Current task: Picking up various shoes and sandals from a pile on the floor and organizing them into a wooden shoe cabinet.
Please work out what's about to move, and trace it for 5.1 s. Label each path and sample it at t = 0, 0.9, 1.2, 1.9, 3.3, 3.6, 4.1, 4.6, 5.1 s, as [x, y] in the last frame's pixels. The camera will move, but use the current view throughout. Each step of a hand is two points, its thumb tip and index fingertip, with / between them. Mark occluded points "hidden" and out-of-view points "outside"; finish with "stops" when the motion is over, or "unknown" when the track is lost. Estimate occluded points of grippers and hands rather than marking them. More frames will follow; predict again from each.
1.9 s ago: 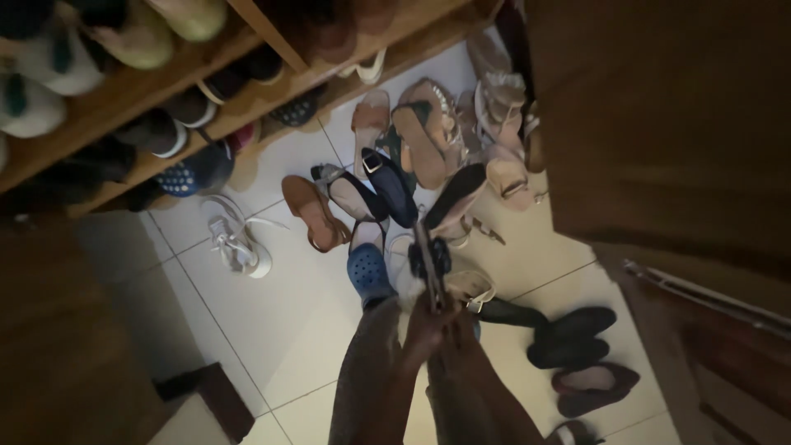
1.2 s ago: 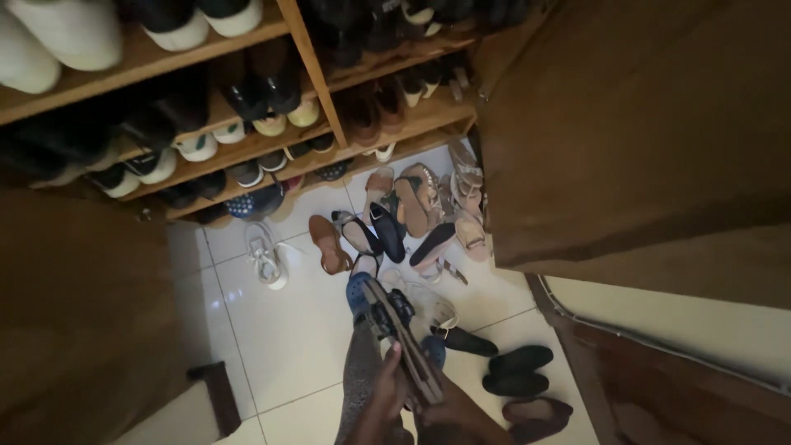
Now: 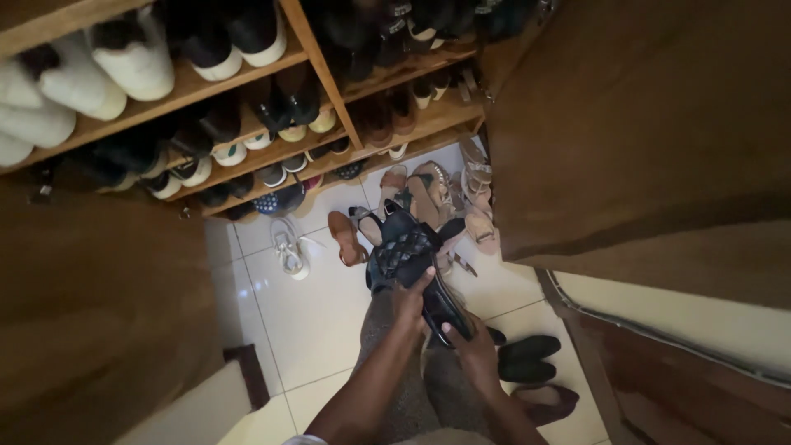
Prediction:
pair of black braided-strap sandals: [420, 274] [452, 169] [459, 112] [459, 79] hidden hidden hidden hidden hidden
left hand: [430, 271]/[419, 261] [419, 195]/[419, 184] [428, 165]/[427, 149] [433, 151]/[431, 135] [428, 368]/[433, 354] [422, 397]/[426, 385] [387, 434]/[400, 420] [418, 431]/[428, 419] outside
right hand: [446, 323]/[457, 314] [463, 202]/[466, 198] [463, 147]/[466, 143] [457, 90]/[461, 94] [426, 369]/[430, 357] [418, 392]/[418, 383] [397, 439]/[403, 428] [418, 436]/[419, 426] outside

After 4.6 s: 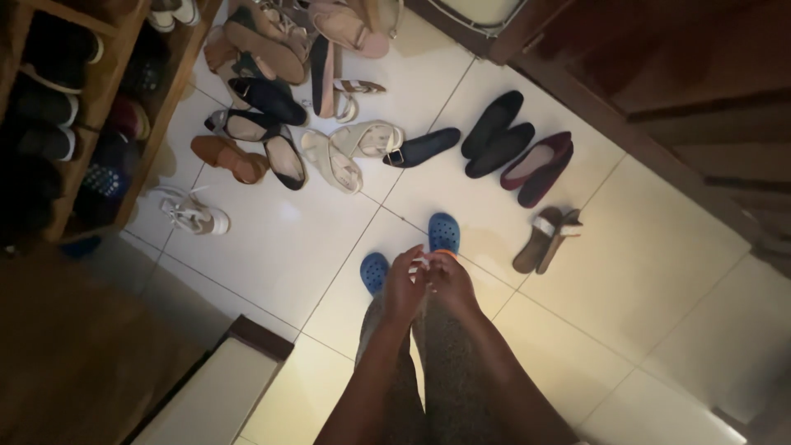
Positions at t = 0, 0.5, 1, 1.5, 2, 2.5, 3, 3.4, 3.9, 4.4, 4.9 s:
left hand: [421, 266]/[420, 245] [502, 250]/[508, 232] [531, 244]/[536, 229] [498, 228]/[503, 213] [447, 234]/[449, 220] [392, 226]/[397, 206] [320, 245]/[312, 210] [233, 226]/[188, 154] [309, 121]/outside [323, 93]/outside [285, 105]/outside
right hand: [431, 268]/[426, 259] [493, 260]/[490, 252] [518, 250]/[521, 246] [493, 240]/[494, 227] [452, 231]/[452, 221] [411, 230]/[412, 210] [380, 264]/[373, 234] [379, 240]/[359, 205] [370, 123]/[328, 49] [342, 76]/[302, 18] [345, 69]/[286, 22]

